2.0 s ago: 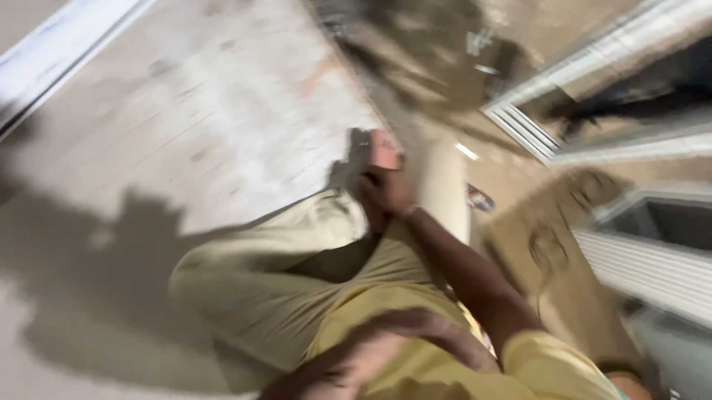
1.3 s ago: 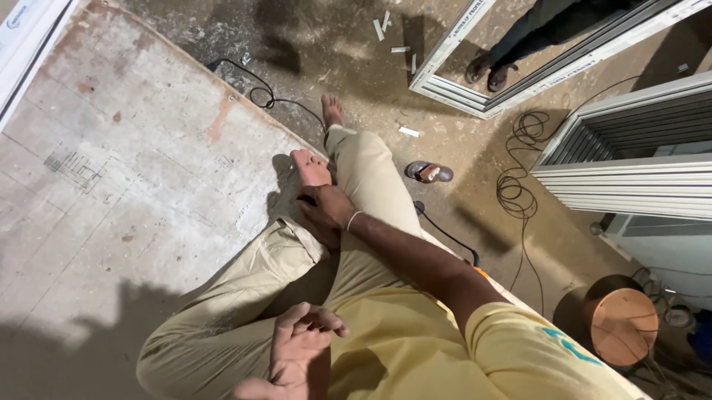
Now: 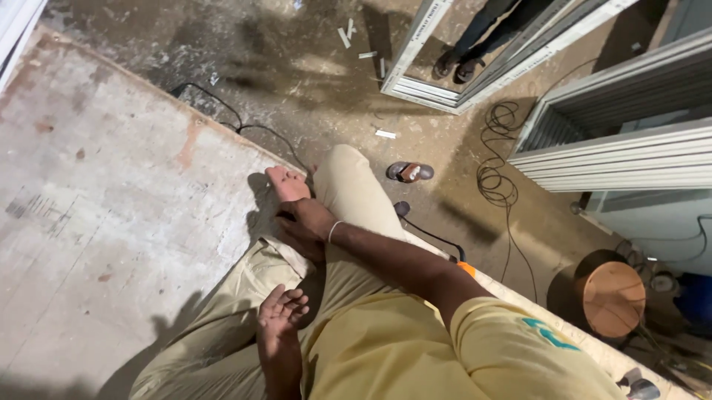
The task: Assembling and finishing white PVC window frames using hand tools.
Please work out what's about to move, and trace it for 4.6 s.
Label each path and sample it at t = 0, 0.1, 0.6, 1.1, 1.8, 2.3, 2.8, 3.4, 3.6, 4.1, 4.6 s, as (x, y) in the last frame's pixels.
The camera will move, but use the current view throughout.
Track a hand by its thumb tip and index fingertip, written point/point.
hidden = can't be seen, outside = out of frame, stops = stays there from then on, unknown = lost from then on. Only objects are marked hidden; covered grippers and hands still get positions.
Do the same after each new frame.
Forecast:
left hand: (263, 317)/(282, 287) (265, 317)/(283, 286) (261, 316)/(280, 285) (155, 339)/(152, 336) (179, 334)/(178, 332) (180, 328)/(184, 321) (184, 319)/(184, 325) (184, 317)/(184, 320) (185, 319)/(185, 323) (180, 315)/(179, 315) (180, 307)/(183, 321)

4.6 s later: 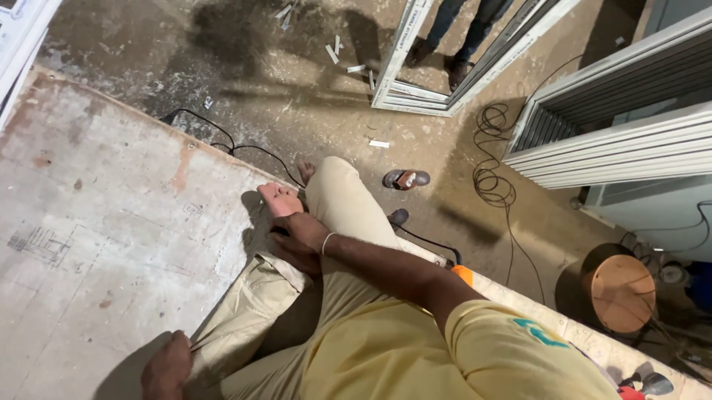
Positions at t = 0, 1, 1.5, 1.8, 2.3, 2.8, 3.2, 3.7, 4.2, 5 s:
white PVC window sash frame: hidden hidden hidden hidden hidden (395, 54) (349, 47) (335, 51) (288, 51) (88, 256)
left hand: (181, 334)/(184, 348) (184, 337)/(183, 343) (184, 338)/(185, 343) (182, 339)/(184, 343) (182, 338)/(183, 343) (216, 356)/(207, 350) (239, 358)/(226, 354) (260, 334)/(247, 324) (296, 256)/(291, 252) (149, 360)/(126, 348)
right hand: (273, 240)/(272, 233) (272, 238)/(271, 231) (270, 238)/(270, 231) (270, 238)/(270, 231) (269, 237)/(269, 231) (409, 88)/(461, 85) (422, 45)/(443, 30) (390, 89)/(406, 85) (321, 103)/(323, 94) outside

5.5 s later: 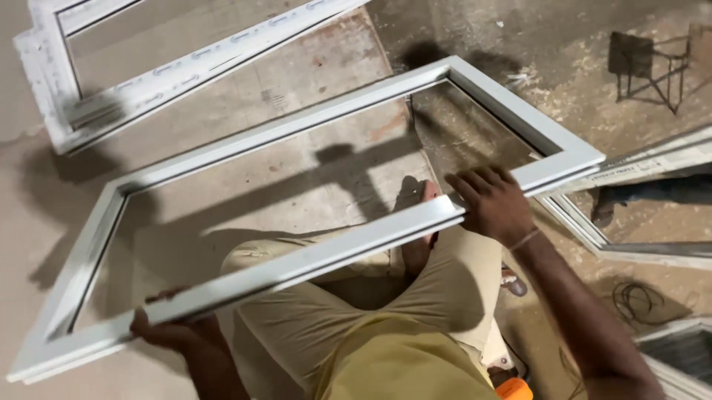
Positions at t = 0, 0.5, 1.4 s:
white PVC window sash frame: (309, 198) (258, 162) (246, 133)
left hand: (142, 303)/(156, 289) (142, 242)/(157, 243) (219, 248)/(220, 246)
right hand: (458, 208)/(448, 179) (396, 165)/(384, 154) (363, 194)/(366, 171)

